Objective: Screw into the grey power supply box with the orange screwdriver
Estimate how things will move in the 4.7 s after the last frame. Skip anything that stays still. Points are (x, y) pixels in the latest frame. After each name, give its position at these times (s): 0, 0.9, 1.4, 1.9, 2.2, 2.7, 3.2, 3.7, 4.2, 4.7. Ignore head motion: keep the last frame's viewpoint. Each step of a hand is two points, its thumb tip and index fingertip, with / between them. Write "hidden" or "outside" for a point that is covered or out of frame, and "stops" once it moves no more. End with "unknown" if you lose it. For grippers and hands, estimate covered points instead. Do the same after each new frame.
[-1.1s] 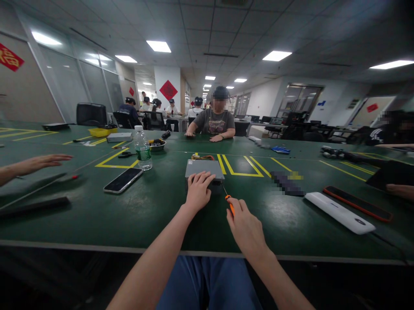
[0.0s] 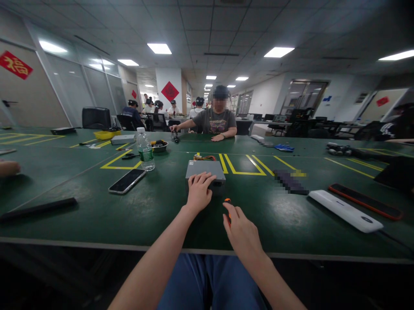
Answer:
orange and black screwdriver: (228, 201) (230, 199) (232, 205) (233, 207) (232, 199) (225, 209) (219, 204) (227, 205) (216, 200) (219, 206)
left hand: (208, 189)/(217, 178) (207, 189)/(217, 177) (208, 189)/(217, 177) (210, 185)/(217, 177) (210, 183)/(216, 177) (210, 183)/(217, 177) (209, 183)/(216, 176) (209, 184)/(216, 177) (211, 186)/(216, 175) (215, 189)/(215, 188)
right hand: (227, 213)/(224, 206) (236, 214)/(226, 208) (232, 210)/(227, 207) (235, 214)/(232, 205) (234, 207)/(231, 202) (227, 221)/(220, 214) (221, 216)/(214, 210) (228, 209)/(222, 204) (219, 215)/(211, 206) (218, 212)/(215, 206)

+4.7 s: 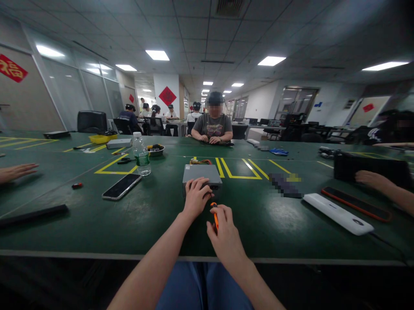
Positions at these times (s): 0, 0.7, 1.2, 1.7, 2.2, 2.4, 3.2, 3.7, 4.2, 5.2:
orange and black screwdriver: (215, 211) (214, 203) (221, 201) (215, 205) (219, 199) (215, 204) (220, 207) (217, 211) (218, 208) (213, 205)
left hand: (211, 193)/(212, 192) (206, 191)/(213, 180) stops
right hand: (214, 218)/(211, 211) (214, 217)/(210, 208) (223, 210)/(223, 202) (215, 216)/(214, 207) (220, 207)/(218, 201) (216, 218)/(216, 213) (218, 215)/(221, 210) (215, 211)/(218, 210) (225, 206)/(220, 204) (214, 209)/(211, 207)

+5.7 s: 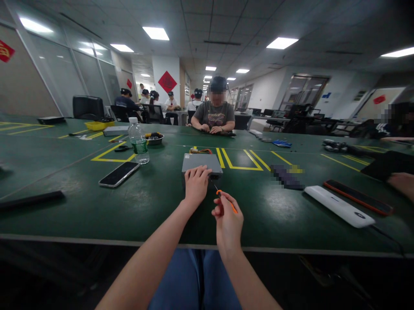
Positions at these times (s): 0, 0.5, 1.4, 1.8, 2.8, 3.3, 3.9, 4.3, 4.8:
orange and black screwdriver: (221, 195) (221, 198) (236, 206) (243, 204) (234, 212) (233, 210) (233, 210) (231, 209) (237, 205)
left hand: (207, 177)/(212, 172) (207, 176)/(212, 172) (190, 170)/(183, 158) unknown
right hand: (223, 195)/(221, 193) (224, 195)/(224, 194) (233, 210)/(233, 206) (239, 207)/(237, 203) (233, 219)/(227, 217) (232, 217)/(226, 213) (233, 216)/(228, 211) (232, 218)/(231, 208) (236, 207)/(238, 204)

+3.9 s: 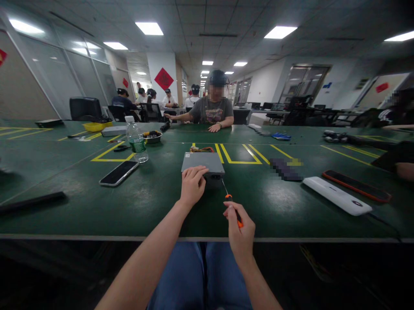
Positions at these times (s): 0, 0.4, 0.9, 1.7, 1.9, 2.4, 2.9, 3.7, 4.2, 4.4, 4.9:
orange and black screwdriver: (231, 202) (229, 202) (235, 198) (228, 196) (232, 192) (230, 196) (233, 194) (236, 193) (235, 194) (231, 196) (230, 197)
right hand: (231, 209)/(226, 204) (230, 210)/(229, 201) (234, 200)/(235, 197) (237, 210)/(224, 200) (232, 201)/(232, 196) (234, 207)/(228, 195) (237, 206)/(236, 194) (240, 204)/(238, 196) (236, 205)/(237, 197) (234, 208)/(232, 198) (236, 210)/(235, 201)

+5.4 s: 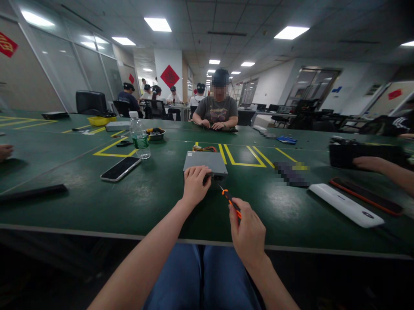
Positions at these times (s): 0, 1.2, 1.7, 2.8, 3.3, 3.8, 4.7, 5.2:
orange and black screwdriver: (228, 197) (215, 202) (220, 199) (218, 195) (219, 192) (218, 188) (216, 191) (218, 192)
right hand: (232, 208)/(231, 201) (214, 219)/(206, 213) (222, 213)/(218, 200) (220, 210)/(216, 200) (223, 211)/(219, 196) (223, 206)/(216, 190) (214, 203)/(215, 197) (222, 211)/(217, 192)

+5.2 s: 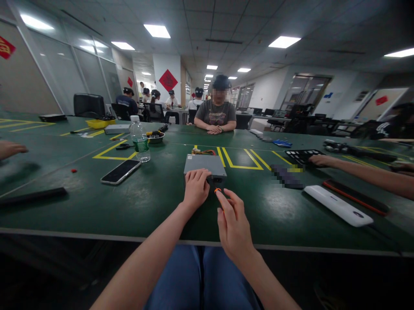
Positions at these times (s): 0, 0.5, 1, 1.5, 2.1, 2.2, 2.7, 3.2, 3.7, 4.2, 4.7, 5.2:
orange and black screwdriver: (219, 193) (223, 195) (223, 196) (222, 196) (220, 199) (222, 198) (217, 207) (229, 209) (237, 207) stops
right hand: (222, 212)/(217, 193) (235, 210)/(220, 192) (226, 207)/(220, 197) (224, 205)/(220, 198) (222, 206)/(223, 202) (222, 204)/(227, 206) (214, 215)/(218, 208) (228, 214)/(227, 211) (236, 212)/(236, 208) stops

